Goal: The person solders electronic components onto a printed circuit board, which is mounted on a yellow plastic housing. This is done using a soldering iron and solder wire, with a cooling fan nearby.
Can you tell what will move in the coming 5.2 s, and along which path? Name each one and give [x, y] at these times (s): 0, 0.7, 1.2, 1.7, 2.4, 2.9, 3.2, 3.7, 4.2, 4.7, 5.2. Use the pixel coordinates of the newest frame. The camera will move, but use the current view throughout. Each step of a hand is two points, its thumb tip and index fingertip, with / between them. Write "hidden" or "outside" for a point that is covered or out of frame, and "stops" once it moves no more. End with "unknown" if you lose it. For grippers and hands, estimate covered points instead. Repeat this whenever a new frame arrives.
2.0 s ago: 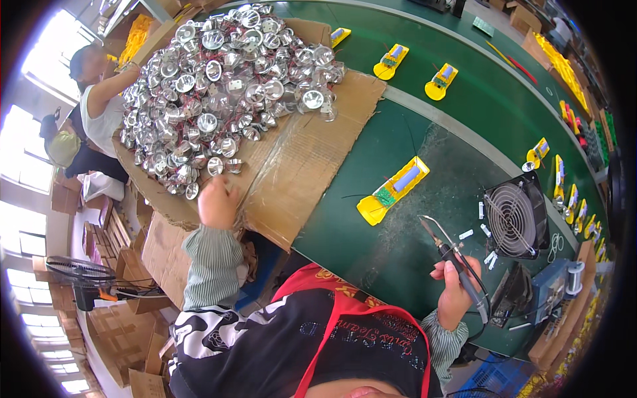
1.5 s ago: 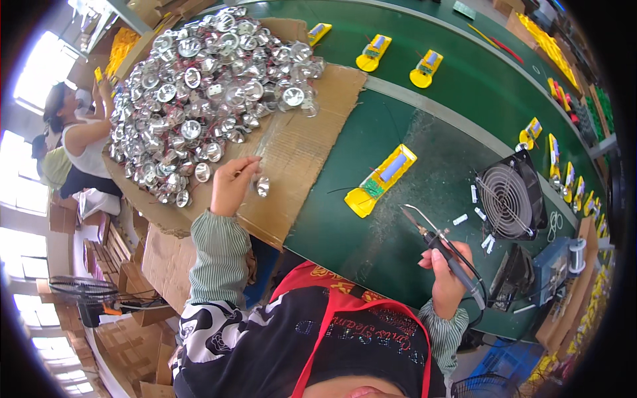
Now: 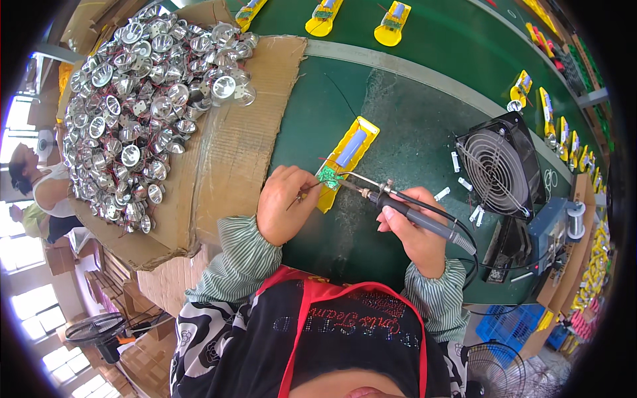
soldering iron: [409, 213] [414, 213] [414, 214] [406, 214] [420, 219] [409, 218] [402, 214] [402, 213] [430, 224] [449, 234] [455, 234]
yellow housing with circuit board: [344, 162] [344, 162] [344, 162] [344, 162] [344, 162] [344, 162] [344, 162] [344, 162] [343, 161] [433, 99] [515, 78]
yellow housing with circuit board: [392, 23] [392, 23] [392, 23] [392, 23] [392, 23] [392, 23] [392, 23] [392, 23] [392, 23] [392, 23] [450, 28]
left hand: [315, 190]/[310, 186] [317, 191]/[312, 188] [323, 195]/[319, 191] [316, 190]/[312, 186] [316, 190]/[312, 186] [316, 188]/[311, 187] [315, 188]/[311, 186] [316, 188]/[311, 186] [319, 197]/[311, 185] [408, 128]/[402, 104] [442, 54]/[444, 29]
right hand: [386, 214]/[390, 202] [394, 213]/[398, 202] [393, 213]/[397, 203] [382, 214]/[386, 202] [397, 216]/[402, 206] [387, 216]/[390, 204] [376, 212]/[380, 200] [376, 211]/[380, 200] [411, 220]/[415, 210] [432, 225]/[436, 215] [435, 221]/[440, 214]

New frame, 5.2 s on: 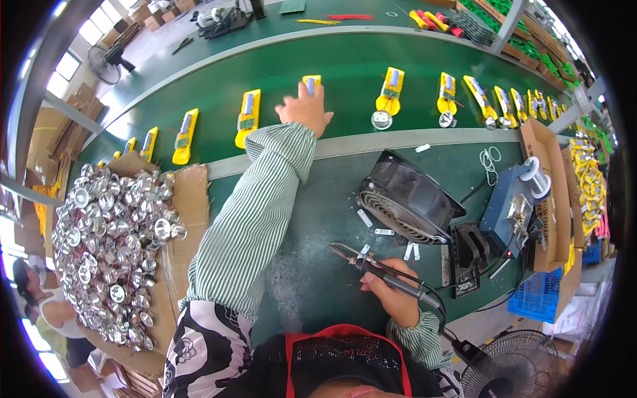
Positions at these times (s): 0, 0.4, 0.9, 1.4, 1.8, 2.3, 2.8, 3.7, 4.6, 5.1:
soldering iron: [393, 280] [390, 278] [366, 300] [364, 302] [364, 301] [351, 305] [321, 290] [324, 287] [323, 288] [318, 289]
yellow housing with circuit board: [313, 90] [284, 144] [261, 261] stops
silver LED reflector with wires: hidden hidden hidden hidden [144, 288] [204, 313] hidden hidden hidden hidden
left hand: [326, 112]/[319, 86] [299, 181]/[297, 148] [204, 283]/[193, 272] [142, 254]/[141, 261] [140, 272]/[140, 271] [212, 286]/[211, 280] [249, 283]/[245, 282] [249, 285]/[246, 283] [249, 287]/[248, 286] [250, 290]/[249, 289]
right hand: [366, 278]/[371, 269] [373, 279]/[378, 270] [344, 299]/[347, 291] [341, 302]/[344, 292] [342, 302]/[344, 292] [327, 306]/[329, 294] [296, 295]/[298, 284] stops

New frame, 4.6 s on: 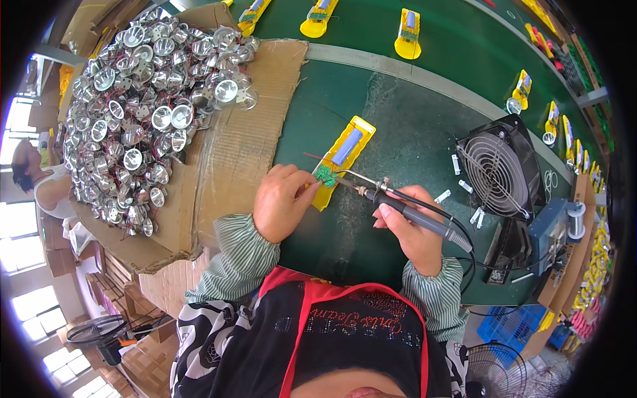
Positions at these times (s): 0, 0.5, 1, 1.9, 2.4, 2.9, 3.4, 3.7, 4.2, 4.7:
soldering iron: [409, 213] [400, 212] [418, 215] [442, 232] [445, 231] [454, 240] [438, 245] [432, 247] [427, 248] [402, 225]
yellow housing with circuit board: [340, 161] [340, 161] [340, 161] [471, 87] [525, 93] stops
yellow housing with circuit board: [408, 34] [408, 34] [408, 34] [408, 34] [450, 35] [394, 104] [338, 166] stops
silver LED reflector with wires: hidden hidden hidden hidden hidden hidden [180, 139] [180, 140] [272, 188] hidden
left hand: [313, 186]/[310, 185] [312, 190]/[310, 188] [311, 191]/[307, 189] [428, 89]/[424, 76] [423, 52]/[421, 41] [371, 144]/[382, 131] [178, 155]/[179, 143] [173, 134]/[173, 123] [261, 169]/[258, 163] [308, 191]/[303, 188]
right hand: [383, 209]/[386, 199] [376, 211]/[381, 200] [392, 211]/[397, 201] [427, 223]/[428, 218] [433, 221]/[431, 214] [439, 230]/[443, 222] [418, 236]/[424, 227] [412, 237]/[418, 228] [403, 239]/[409, 227] [376, 220]/[381, 209]

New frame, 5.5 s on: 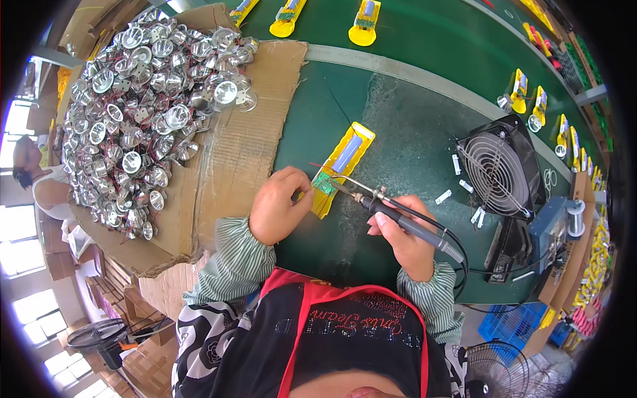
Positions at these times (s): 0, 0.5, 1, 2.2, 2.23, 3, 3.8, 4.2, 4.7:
soldering iron: [404, 222] [411, 230] [408, 228] [409, 227] [410, 227] hidden [396, 221] [408, 224] [427, 232]
left hand: [308, 194]/[303, 191] [307, 194]/[305, 188] [313, 193]/[311, 189] [314, 194]/[311, 192] [313, 195]/[309, 193] [315, 197]/[310, 197] [313, 188]/[309, 188] [313, 188]/[309, 188] [319, 205]/[310, 189]

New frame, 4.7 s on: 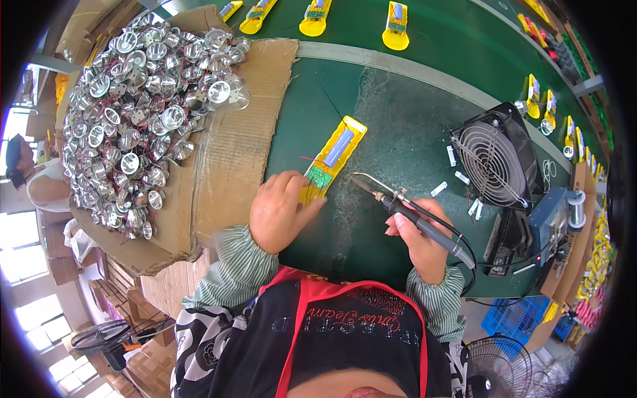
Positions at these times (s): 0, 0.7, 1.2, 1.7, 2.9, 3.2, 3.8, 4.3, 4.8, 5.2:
soldering iron: [422, 225] [457, 224] [457, 220] [444, 229] [411, 223] [402, 214] [402, 213] [413, 219] [408, 218] [404, 216]
yellow housing with circuit board: [332, 161] [493, 62] [510, 73] stops
yellow housing with circuit board: [396, 26] [396, 26] [399, 35] [339, 161] stops
silver LED reflector with wires: hidden [481, 84] [502, 90] stops
left hand: [314, 200]/[304, 184] [471, 83]/[466, 66] [402, 67]/[408, 45] [329, 215]/[336, 190] [308, 182]/[304, 179] [312, 184]/[307, 180] [313, 184]/[309, 181] [309, 187]/[307, 181] [313, 187]/[310, 183] [316, 189]/[312, 185]
right hand: [398, 218]/[402, 207] [441, 217]/[445, 209] [444, 216]/[450, 209] [428, 221]/[433, 212] [386, 219]/[392, 207] [376, 209]/[380, 201] [375, 208]/[379, 199] [387, 214]/[391, 205] unknown

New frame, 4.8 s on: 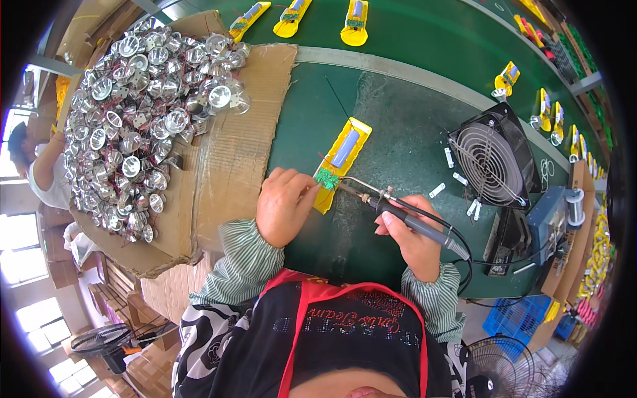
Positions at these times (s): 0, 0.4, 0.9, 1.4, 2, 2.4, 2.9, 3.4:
soldering iron: [407, 219] [403, 218] [414, 217] [427, 225] [448, 225] [451, 219] [447, 227] [439, 236]
yellow housing with circuit board: [338, 164] [338, 164] [338, 164] [341, 164] [466, 64] [490, 64] stops
yellow housing with circuit board: [355, 23] [355, 23] [355, 23] [355, 23] [355, 23] [385, 10] [339, 145] [334, 159]

